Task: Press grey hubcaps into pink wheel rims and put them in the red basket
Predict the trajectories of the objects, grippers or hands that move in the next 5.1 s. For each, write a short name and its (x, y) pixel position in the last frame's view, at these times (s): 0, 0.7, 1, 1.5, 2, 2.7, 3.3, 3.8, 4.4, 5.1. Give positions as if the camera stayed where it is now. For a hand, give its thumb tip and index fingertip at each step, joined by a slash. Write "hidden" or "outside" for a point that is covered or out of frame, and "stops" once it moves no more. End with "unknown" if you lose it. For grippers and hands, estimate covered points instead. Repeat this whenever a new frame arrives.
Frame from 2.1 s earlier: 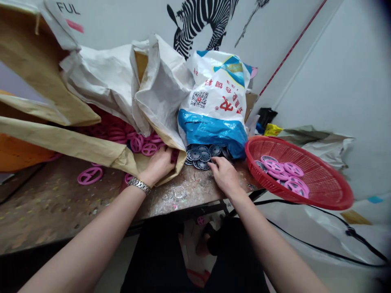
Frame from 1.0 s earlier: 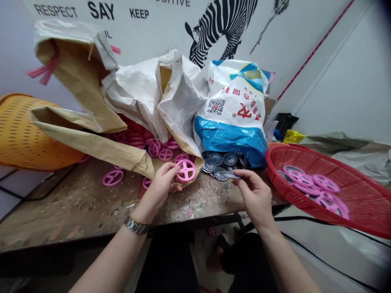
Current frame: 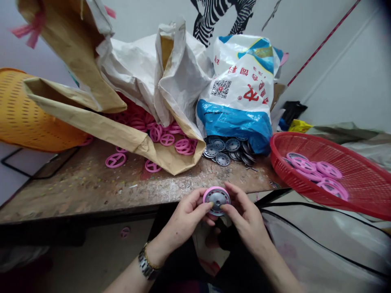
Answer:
pink wheel rim: (216, 199) (219, 204) (221, 208) hidden hidden hidden hidden hidden hidden hidden
grey hubcap: (217, 202) (219, 207) (221, 213) hidden hidden hidden hidden hidden hidden hidden
pink wheel rim: (153, 165) (153, 165) (153, 165) (153, 165) (152, 169) (182, 188) (197, 186) (209, 190) (214, 202) (214, 198)
grey hubcap: hidden hidden hidden hidden hidden (213, 154) (218, 180) (211, 191) (213, 207) (213, 200)
left hand: (215, 203)/(218, 196) (218, 207)/(222, 202) (219, 213)/(224, 209) (168, 179)/(168, 174) (160, 170)/(154, 163) (186, 196)/(182, 174) (198, 196)/(196, 167) (206, 201)/(203, 175) (210, 200)/(213, 206) (214, 207)/(213, 188)
right hand: (222, 204)/(220, 187) (220, 203)/(219, 206) (221, 204)/(217, 210) unknown

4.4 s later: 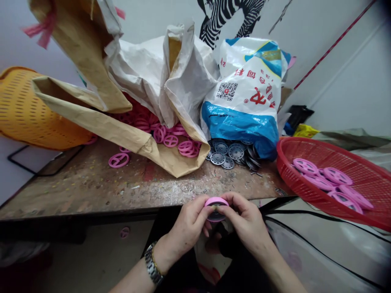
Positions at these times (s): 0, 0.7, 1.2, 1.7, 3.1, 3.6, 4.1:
pink wheel rim: (216, 207) (216, 202) (328, 180) stops
grey hubcap: (216, 212) (216, 204) (332, 177) stops
pink wheel rim: (119, 160) (119, 160) (119, 160) hidden (222, 252) (226, 209) hidden
grey hubcap: hidden hidden hidden hidden (235, 178) (253, 219) (248, 224)
left hand: (214, 205)/(216, 211) (217, 213)/(217, 193) (135, 163)/(124, 155) unknown

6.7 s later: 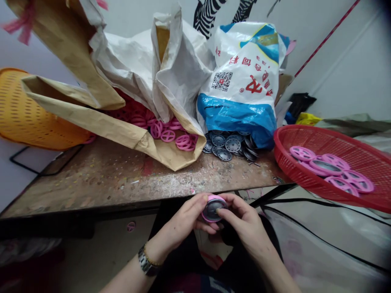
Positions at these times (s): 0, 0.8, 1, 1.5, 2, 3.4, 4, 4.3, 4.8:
pink wheel rim: (214, 208) (216, 207) (217, 208) hidden hidden (315, 165) stops
grey hubcap: (214, 211) (216, 210) (217, 211) hidden hidden (315, 163) stops
pink wheel rim: hidden hidden hidden hidden hidden (187, 150) (197, 169) (211, 193) (217, 189)
grey hubcap: hidden hidden hidden hidden hidden (228, 158) (227, 172) (217, 185) (218, 194)
left hand: (209, 197)/(218, 200) (216, 199)/(216, 209) (221, 215)/(221, 210) (219, 186)/(220, 174) (190, 139)/(183, 139) (192, 157)/(184, 150) (200, 174)/(200, 156) (212, 193)/(218, 173) (215, 190)/(218, 194)

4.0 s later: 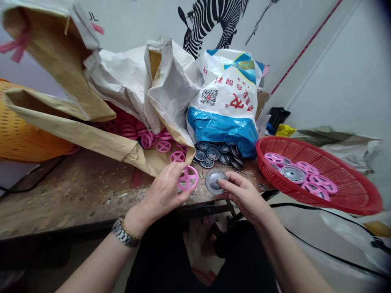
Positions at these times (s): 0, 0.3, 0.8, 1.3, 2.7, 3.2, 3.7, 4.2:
pink wheel rim: (188, 179) (202, 203) (208, 199) (213, 204) (302, 187) stops
grey hubcap: (216, 181) (208, 195) (208, 204) (213, 210) (301, 187) stops
pink wheel rim: (178, 157) (178, 157) (178, 157) (178, 157) (181, 156) (177, 169) (180, 185) (200, 208)
grey hubcap: hidden hidden hidden hidden hidden hidden (213, 159) (203, 199)
left hand: (190, 185)/(190, 167) (203, 204)/(207, 183) (205, 201)/(208, 204) (210, 204)/(211, 213) (181, 161)/(179, 152) (180, 175)/(178, 154) (184, 195)/(181, 169) (200, 208)/(206, 181)
right hand: (217, 180)/(221, 185) (207, 194)/(214, 193) (210, 204)/(208, 195) (214, 211)/(213, 213) unknown

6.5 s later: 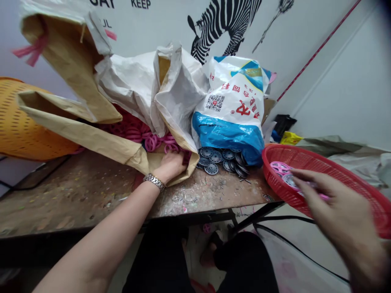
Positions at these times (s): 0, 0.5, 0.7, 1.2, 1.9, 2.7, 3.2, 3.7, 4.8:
pink wheel rim: hidden (182, 176) (188, 188) (190, 194) (208, 200) (209, 203) (275, 188) (334, 208) (334, 208)
grey hubcap: hidden hidden hidden (223, 174) (208, 202) (210, 205) (274, 190) (336, 208) (336, 208)
left hand: (185, 164)/(184, 157) (186, 181)/(180, 163) (190, 195)/(183, 173) (190, 204)/(187, 177) (206, 203)/(209, 197) (211, 216)/(213, 205) (205, 186)/(207, 176) (179, 157)/(176, 151) (181, 174)/(176, 164)
right hand: (282, 185)/(275, 177) (209, 170)/(218, 170) (206, 172)/(215, 172) (219, 177)/(218, 182) (209, 202)/(206, 200) (210, 205)/(207, 204) (265, 194)/(260, 185) unknown

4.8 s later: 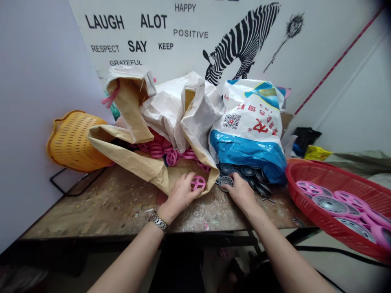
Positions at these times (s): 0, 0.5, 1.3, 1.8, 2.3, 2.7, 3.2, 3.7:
pink wheel rim: (197, 184) (210, 195) (222, 216) (225, 213) (224, 201) (215, 189) (222, 197) (216, 203)
grey hubcap: (225, 182) (240, 189) (228, 213) (235, 213) (233, 199) (226, 183) (225, 185) (216, 202)
left hand: (202, 188)/(197, 178) (213, 205)/(208, 182) (232, 226)/(231, 206) (231, 224)/(227, 197) (224, 202)/(222, 207) (210, 192)/(213, 197) (214, 205)/(222, 194) (216, 202)/(214, 203)
right hand: (223, 185)/(228, 179) (241, 186)/(242, 188) (237, 219)/(227, 212) (231, 214)/(228, 205) (232, 200)/(230, 194) (230, 184)/(224, 186) (226, 186)/(226, 191) (216, 203)/(216, 193)

